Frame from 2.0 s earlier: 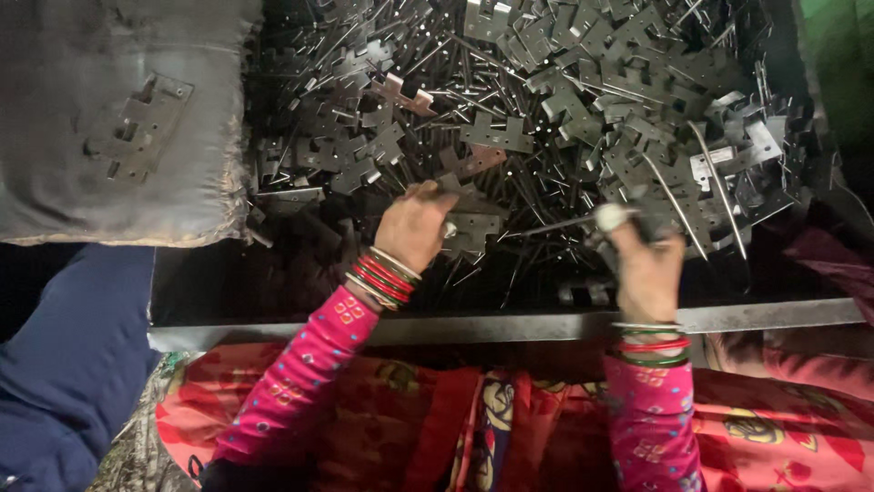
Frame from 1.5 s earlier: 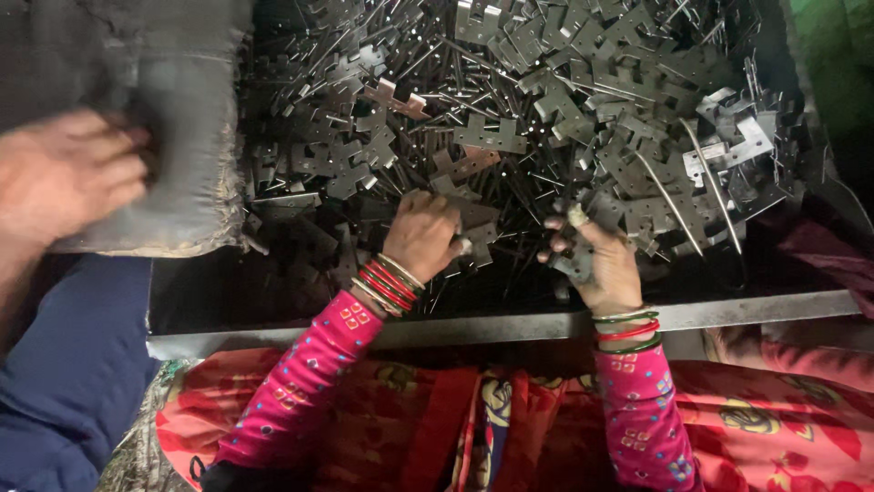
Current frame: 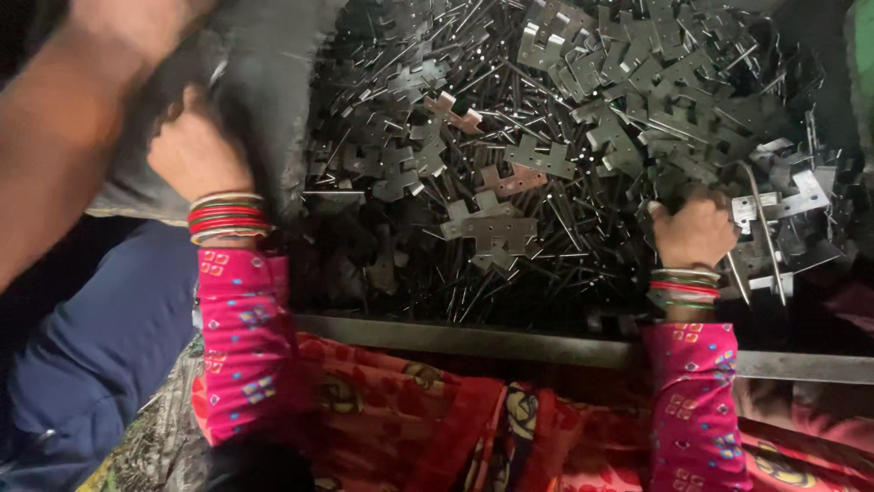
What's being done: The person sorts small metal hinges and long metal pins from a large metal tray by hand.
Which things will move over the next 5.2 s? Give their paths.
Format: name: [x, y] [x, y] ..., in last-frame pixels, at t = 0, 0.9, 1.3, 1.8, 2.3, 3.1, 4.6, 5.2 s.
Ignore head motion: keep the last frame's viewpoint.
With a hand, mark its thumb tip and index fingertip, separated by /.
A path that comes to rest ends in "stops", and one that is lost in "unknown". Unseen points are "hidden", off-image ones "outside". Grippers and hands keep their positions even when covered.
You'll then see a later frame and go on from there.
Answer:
steel hinge leaf: [212, 89] [223, 113] hidden hidden hidden hidden hidden hidden
steel hinge leaf: [223, 93] [242, 117] hidden hidden hidden hidden hidden hidden
steel hinge leaf: [500, 232] [512, 230] [505, 233] [499, 216] [542, 268] [231, 87] hidden hidden
steel hinge leaf: hidden [693, 215] [686, 255] [600, 259] [566, 267] [247, 86] hidden hidden
steel hinge leaf: hidden hidden hidden hidden [482, 217] [482, 217] [512, 172] [401, 99]
steel hinge leaf: hidden hidden hidden hidden hidden [597, 258] [641, 262] [410, 94]
left hand: [215, 114]/[208, 101] [500, 236]/[509, 213] [499, 242]/[506, 213] [496, 221]/[491, 204] [556, 278]/[546, 225] [253, 103]/[218, 61] [490, 189]/[496, 166] [374, 147]/[382, 110]
right hand: [651, 209]/[691, 205] [715, 218]/[722, 216] [695, 223]/[680, 207] [584, 266]/[594, 253] [593, 239]/[569, 242] [599, 264]/[608, 243] [655, 228]/[632, 224] [628, 268]/[659, 255]

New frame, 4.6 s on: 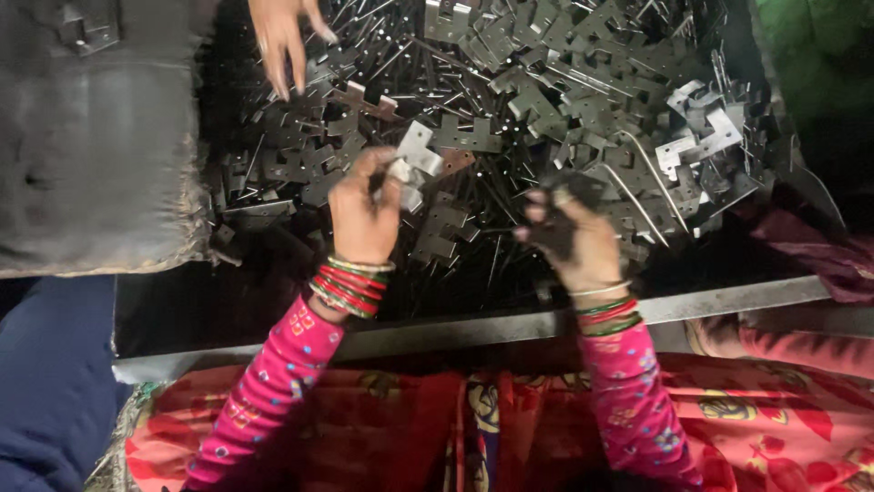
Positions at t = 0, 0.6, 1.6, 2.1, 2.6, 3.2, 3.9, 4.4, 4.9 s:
steel hinge leaf: [414, 161] [274, 104] [72, 154] hidden hidden hidden hidden hidden hidden
steel hinge leaf: [563, 225] [284, 96] [95, 151] hidden hidden hidden hidden hidden hidden
steel hinge leaf: [444, 230] [444, 230] [443, 216] [441, 197] [413, 175] [450, 198] [83, 137] [80, 157] hidden
steel hinge leaf: hidden hidden [592, 209] [511, 209] [616, 205] [457, 195] [91, 135] [103, 153] hidden
steel hinge leaf: hidden hidden hidden hidden [445, 241] [445, 241] [445, 241] [454, 221] [441, 183]
steel hinge leaf: hidden hidden hidden hidden hidden hidden [625, 189] [651, 228] [499, 179]
left hand: [399, 182]/[399, 157] [265, 160]/[261, 118] [436, 237]/[422, 221] [431, 212]/[424, 204] [402, 179]/[401, 175] [435, 221]/[433, 184] [109, 165]/[48, 136] [453, 241]/[437, 214] [430, 204]/[419, 185]
right hand: [571, 188]/[550, 188] [560, 229]/[587, 210] [565, 213]/[570, 206] [507, 230]/[525, 211] [610, 185]/[610, 180] [515, 225]/[543, 211] [662, 188]/[668, 189] [661, 209]/[652, 182] [502, 205]/[512, 190]

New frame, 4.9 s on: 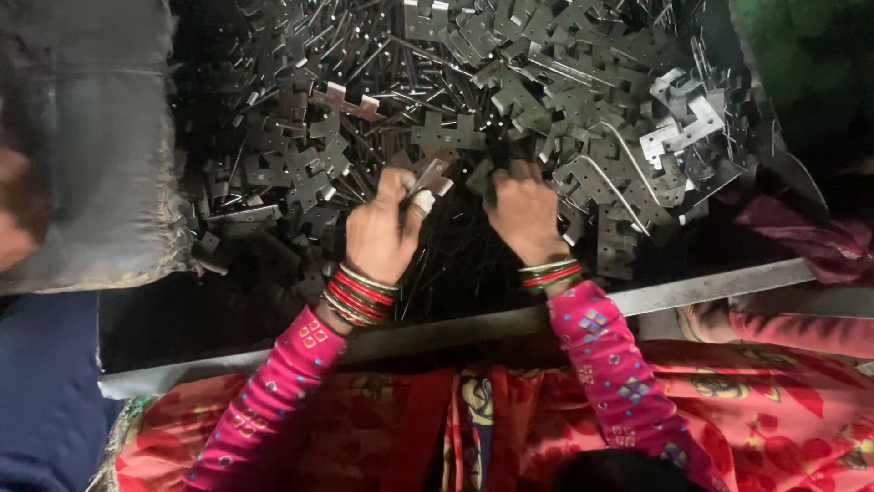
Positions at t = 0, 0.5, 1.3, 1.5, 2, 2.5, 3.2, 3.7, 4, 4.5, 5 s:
steel hinge leaf: [429, 180] [412, 178] [370, 147] [86, 121] [57, 168] hidden hidden hidden hidden hidden hidden
steel hinge leaf: [489, 175] [528, 163] [378, 148] [283, 155] [69, 168] hidden hidden hidden hidden hidden hidden
steel hinge leaf: hidden hidden hidden hidden hidden hidden [352, 153] [443, 206] [362, 156] [69, 144] [68, 164]
steel hinge leaf: hidden hidden hidden hidden [609, 229] [484, 235] [534, 249] [460, 218] [369, 152] [84, 143] [82, 164]
steel hinge leaf: hidden hidden hidden hidden hidden hidden hidden hidden hidden [524, 239] [565, 254]
left hand: [418, 201]/[407, 182] [399, 189]/[392, 175] [351, 184]/[342, 148] [116, 157]/[74, 123] [274, 195]/[245, 195] [261, 241]/[264, 229] [289, 141]/[327, 151] [438, 231]/[437, 207] [337, 187]/[335, 154] [82, 158]/[52, 154] [300, 259]/[296, 240]
right hand: [493, 201]/[502, 186] [513, 175]/[525, 170] [521, 228]/[518, 209] [590, 222]/[626, 217] [586, 243]/[594, 218] [463, 258]/[470, 241] [534, 202]/[520, 202] [492, 249]/[491, 206] [511, 283]/[523, 259] [573, 238]/[569, 206] [575, 221]/[568, 208]

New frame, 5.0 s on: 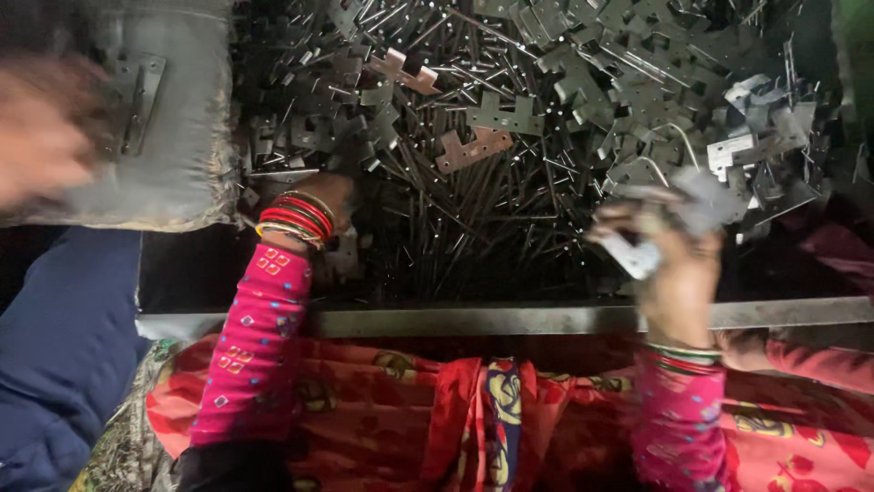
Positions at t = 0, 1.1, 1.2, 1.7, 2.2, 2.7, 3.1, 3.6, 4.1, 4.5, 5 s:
steel hinge leaf: [631, 251] [514, 243] [517, 206] [183, 79] [123, 87] [123, 87] hidden hidden hidden hidden hidden
steel hinge leaf: hidden hidden hidden hidden hidden [329, 111] [345, 121] [508, 238] [314, 55] [79, 99] [93, 107]
steel hinge leaf: hidden hidden hidden hidden [732, 211] [482, 235] [597, 208] [516, 238] [320, 52] [231, 76] [118, 108]
left hand: [341, 224]/[339, 205] [509, 243]/[499, 194] [493, 232]/[494, 190] [194, 109]/[174, 90] [351, 145]/[333, 143] [349, 131]/[339, 129] [338, 91]/[343, 87] [508, 246]/[501, 189] [290, 111]/[292, 83] [187, 83]/[124, 36] [349, 150]/[341, 150]
right hand: [647, 217]/[639, 203] [529, 210]/[516, 213] [528, 219]/[533, 204] [596, 210]/[620, 191] [744, 218]/[747, 179] [488, 243]/[497, 229] [584, 189]/[585, 186] [524, 225]/[517, 196] [623, 213]/[652, 184] [630, 197]/[646, 204] [727, 194]/[680, 186]

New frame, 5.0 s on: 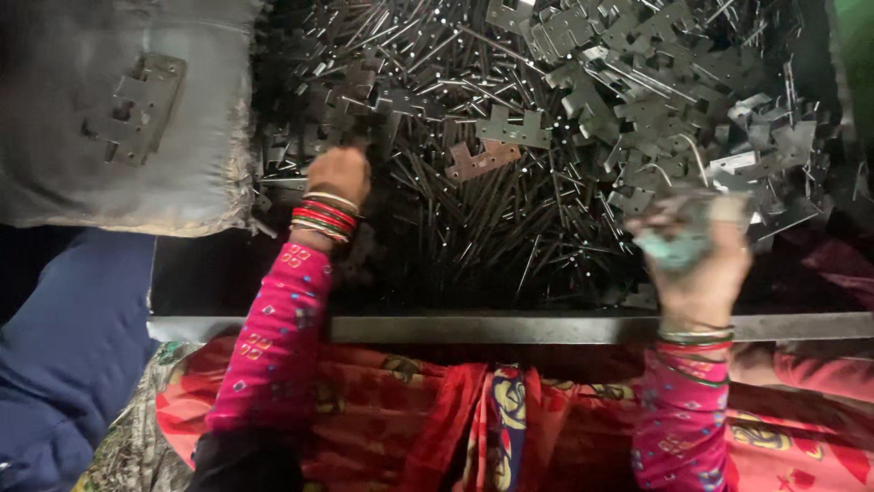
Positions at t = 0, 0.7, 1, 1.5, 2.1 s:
steel hinge leaf: hidden [433, 137] [484, 176] [200, 53] [153, 101]
steel hinge leaf: [679, 235] [677, 199] [568, 234] [207, 52] [164, 100]
left hand: [361, 159]/[354, 158] [396, 151]/[407, 117] [483, 207]/[483, 167] [196, 112]/[179, 84] [386, 148]/[367, 155]
right hand: [731, 205]/[686, 198] [645, 185]/[654, 182] [587, 201]/[565, 196] [613, 194]/[646, 188] [626, 233]/[639, 210]

